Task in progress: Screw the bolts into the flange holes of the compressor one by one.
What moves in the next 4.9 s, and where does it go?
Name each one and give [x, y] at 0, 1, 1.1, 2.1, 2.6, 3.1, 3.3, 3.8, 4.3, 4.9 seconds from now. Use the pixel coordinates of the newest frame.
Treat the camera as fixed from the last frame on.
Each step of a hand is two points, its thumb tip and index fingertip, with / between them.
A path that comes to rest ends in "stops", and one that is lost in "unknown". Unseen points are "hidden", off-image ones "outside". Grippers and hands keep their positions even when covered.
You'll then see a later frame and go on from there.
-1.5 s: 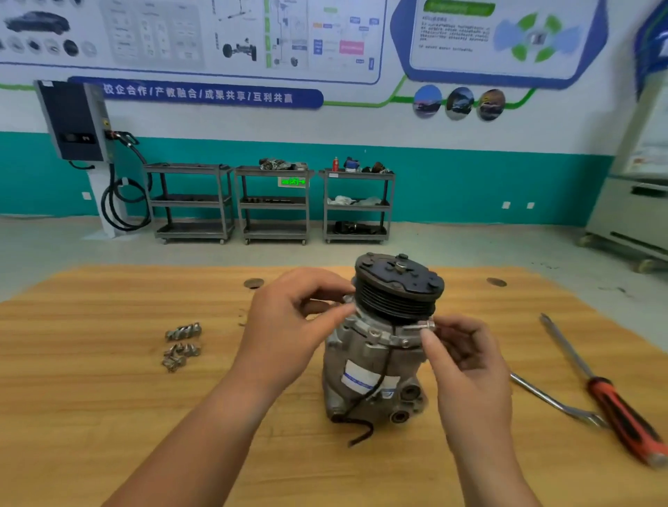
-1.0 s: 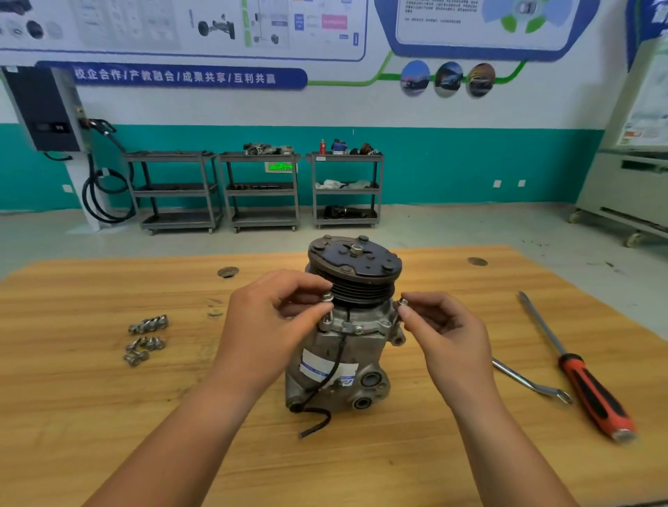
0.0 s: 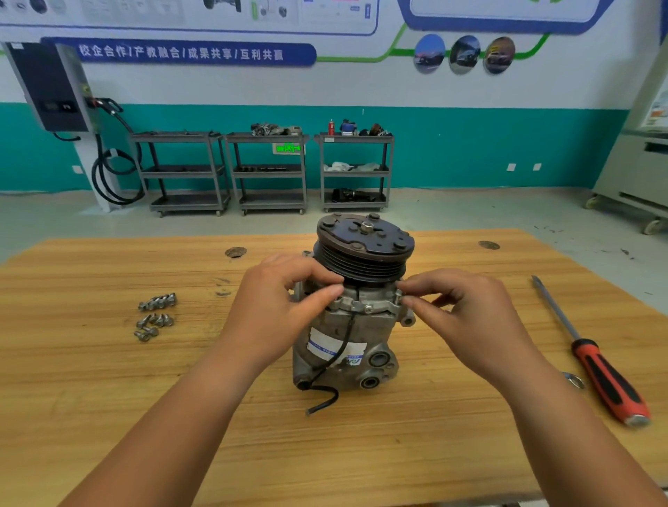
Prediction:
silver hex bolt: hidden hidden hidden hidden hidden hidden hidden hidden [140, 333] [130, 311]
silver hex bolt: hidden hidden hidden hidden hidden hidden hidden [394, 297] [153, 331] [155, 354]
left hand: [341, 287]/[346, 281] [332, 288]/[350, 284] [318, 284]/[346, 270] [296, 302]/[348, 277] [351, 284]/[345, 278] [345, 280]/[329, 281] [320, 284]/[334, 280] [151, 356]/[162, 335] [153, 334]/[145, 325] [131, 316]/[127, 305]
right hand: [403, 297]/[389, 282] [395, 292]/[394, 289] [403, 291]/[393, 287] [392, 291]/[388, 283] [436, 262]/[408, 304] [447, 280]/[414, 316] [449, 284]/[413, 318] [156, 423]/[151, 419] [158, 333]/[158, 316] [157, 356]/[158, 345]

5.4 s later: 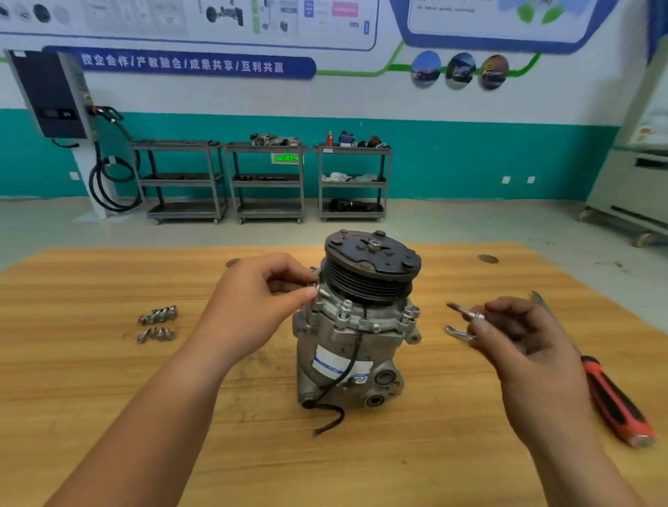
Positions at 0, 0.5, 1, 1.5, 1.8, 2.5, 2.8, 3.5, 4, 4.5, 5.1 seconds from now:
silver hex bolt: [466, 312] [418, 298] [418, 297] [418, 298] [419, 303] stops
silver hex bolt: hidden hidden hidden hidden hidden hidden hidden hidden [158, 334] [156, 341] [236, 312]
left hand: [314, 291]/[320, 283] [318, 287]/[333, 283] [325, 285]/[309, 261] [330, 289]/[324, 283] [319, 285]/[317, 280] [326, 283]/[320, 283] [282, 289]/[306, 277] [144, 364]/[141, 347] [172, 334]/[169, 315] [170, 335]/[177, 327] [246, 314]/[249, 310]
right hand: [467, 323]/[479, 309] [426, 289]/[423, 281] [414, 285]/[415, 283] [415, 283]/[417, 285] [412, 294]/[418, 296] [406, 302]/[414, 307] [419, 296]/[427, 308] [295, 299]/[283, 270] [314, 295]/[304, 285] [283, 289]/[311, 284] [280, 276]/[273, 255]

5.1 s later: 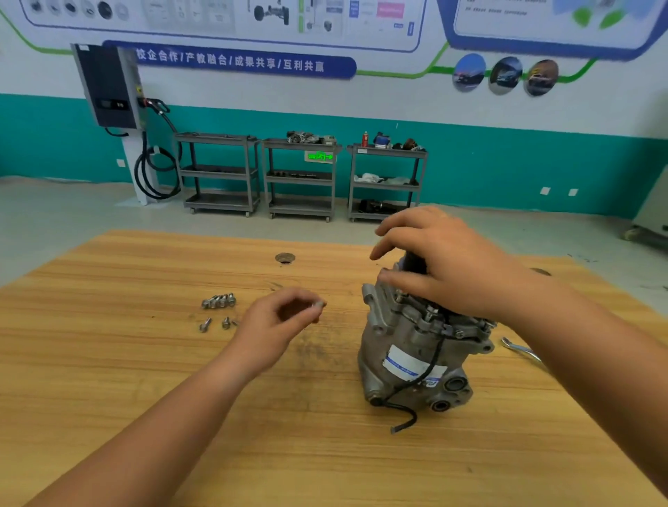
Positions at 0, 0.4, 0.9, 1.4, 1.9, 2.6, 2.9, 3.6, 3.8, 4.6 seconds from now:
gray compressor with black pulley: [423, 332] [423, 332] [423, 332] [423, 332] [423, 332] [423, 332] [427, 332] [436, 332] [451, 341] [485, 350]
silver hex bolt: [318, 305] [372, 229] [384, 252] [389, 269] [521, 321] stops
brass-tinted hex bolt: hidden hidden hidden hidden hidden [242, 311] [293, 285] [400, 261] [408, 276] [447, 310]
left hand: [319, 308]/[324, 304] [371, 231]/[376, 246] [298, 264]/[309, 267] [229, 335]/[234, 325] [219, 317]/[224, 308] [248, 313]/[250, 304] [296, 289]/[298, 282] [387, 252]/[394, 245] [395, 269]/[404, 260] [432, 306]/[443, 294]
right hand: [371, 275]/[360, 254] [363, 237]/[352, 218] [378, 251]/[392, 240] [377, 269]/[392, 255] [371, 257]/[406, 249] [358, 272]/[384, 251] unknown

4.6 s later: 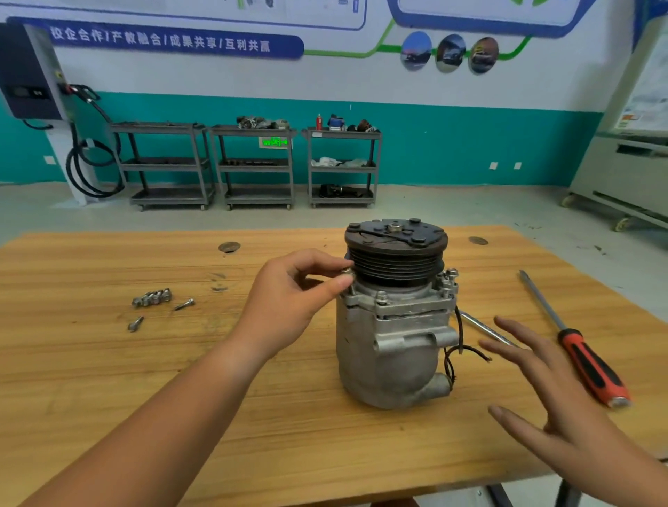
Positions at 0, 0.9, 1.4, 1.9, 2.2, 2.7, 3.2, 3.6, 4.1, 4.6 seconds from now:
gray compressor with black pulley: [397, 314] [392, 315] [379, 311] [374, 306] stops
brass-tinted hex bolt: [348, 277] [422, 295] stops
silver hex bolt: [185, 304] [185, 304] [185, 304] [185, 304] [228, 305] [360, 307] [365, 322] [352, 313] [358, 315] [358, 315]
silver hex bolt: [136, 324] [136, 324] [136, 324] [136, 324] [136, 324] [136, 324] [136, 324] [136, 324] [142, 325] [325, 303]
left hand: [349, 278]/[354, 264] [334, 275]/[338, 264] [319, 304]/[327, 286] unknown
right hand: [485, 407]/[470, 343] [450, 298]/[445, 285] [418, 262]/[398, 272] unknown

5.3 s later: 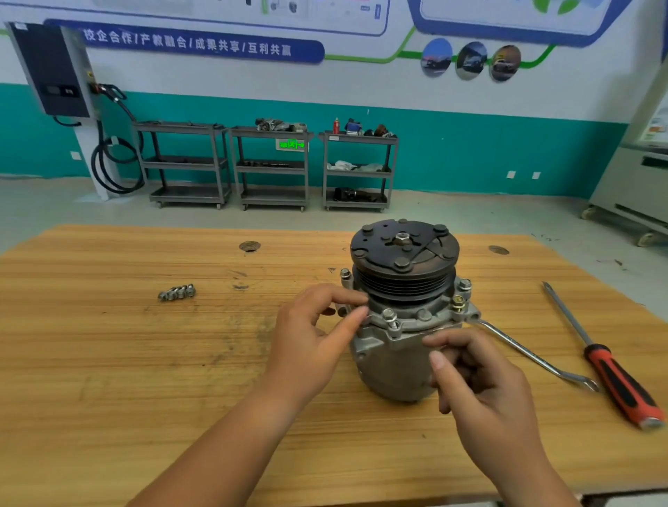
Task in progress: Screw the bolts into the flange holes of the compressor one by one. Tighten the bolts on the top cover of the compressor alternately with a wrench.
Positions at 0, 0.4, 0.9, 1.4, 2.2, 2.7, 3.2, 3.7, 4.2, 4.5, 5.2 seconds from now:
silver offset ring wrench: [530, 354] [530, 354] [537, 330] [625, 256] [486, 361] [593, 311] [543, 313] [528, 316] [627, 293] [571, 261] [589, 310]
silver hex bolt: [390, 319] [390, 319] [390, 319] [390, 319] [390, 319] [390, 319] [462, 310] stops
silver hex bolt: [363, 308] [443, 327] stops
left hand: [367, 308]/[371, 298] [364, 327]/[338, 274] [402, 350]/[346, 277] [403, 351]/[347, 280] [431, 382]/[350, 320] [334, 326]/[294, 283] [341, 317]/[329, 279] [344, 323]/[333, 281] [362, 343]/[333, 275] [371, 351]/[335, 276] [373, 348]/[338, 279]
right hand: [425, 360]/[422, 347] [544, 327]/[534, 318] [500, 321]/[501, 319] [559, 271]/[527, 276] [445, 303]/[441, 308] [498, 290]/[510, 290] [460, 313]/[456, 301] [451, 306]/[470, 304] [566, 296]/[529, 294] [520, 271]/[487, 279] [517, 300]/[515, 331]

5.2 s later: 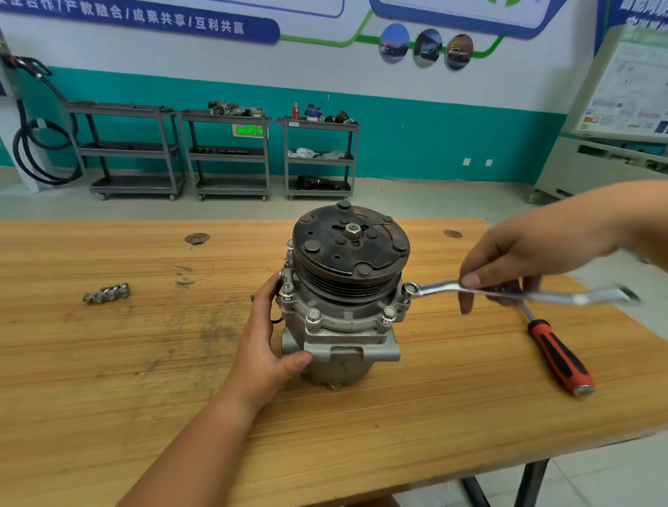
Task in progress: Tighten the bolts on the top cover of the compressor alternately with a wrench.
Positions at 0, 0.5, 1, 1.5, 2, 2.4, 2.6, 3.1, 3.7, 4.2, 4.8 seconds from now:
silver offset ring wrench: [517, 294] [413, 392] [525, 279] [467, 235] [521, 347] [452, 395] [505, 357] [471, 229] [527, 349] [448, 393] [473, 236]
right hand: [459, 283]/[459, 315] [422, 319]/[406, 334] [488, 267]/[470, 288] [426, 263]/[416, 277] [443, 300]/[442, 327] [525, 474]/[420, 387] [484, 352]/[459, 360] [435, 252]/[416, 255] [452, 313]/[455, 333] [422, 345]/[399, 375] [445, 257]/[415, 263]

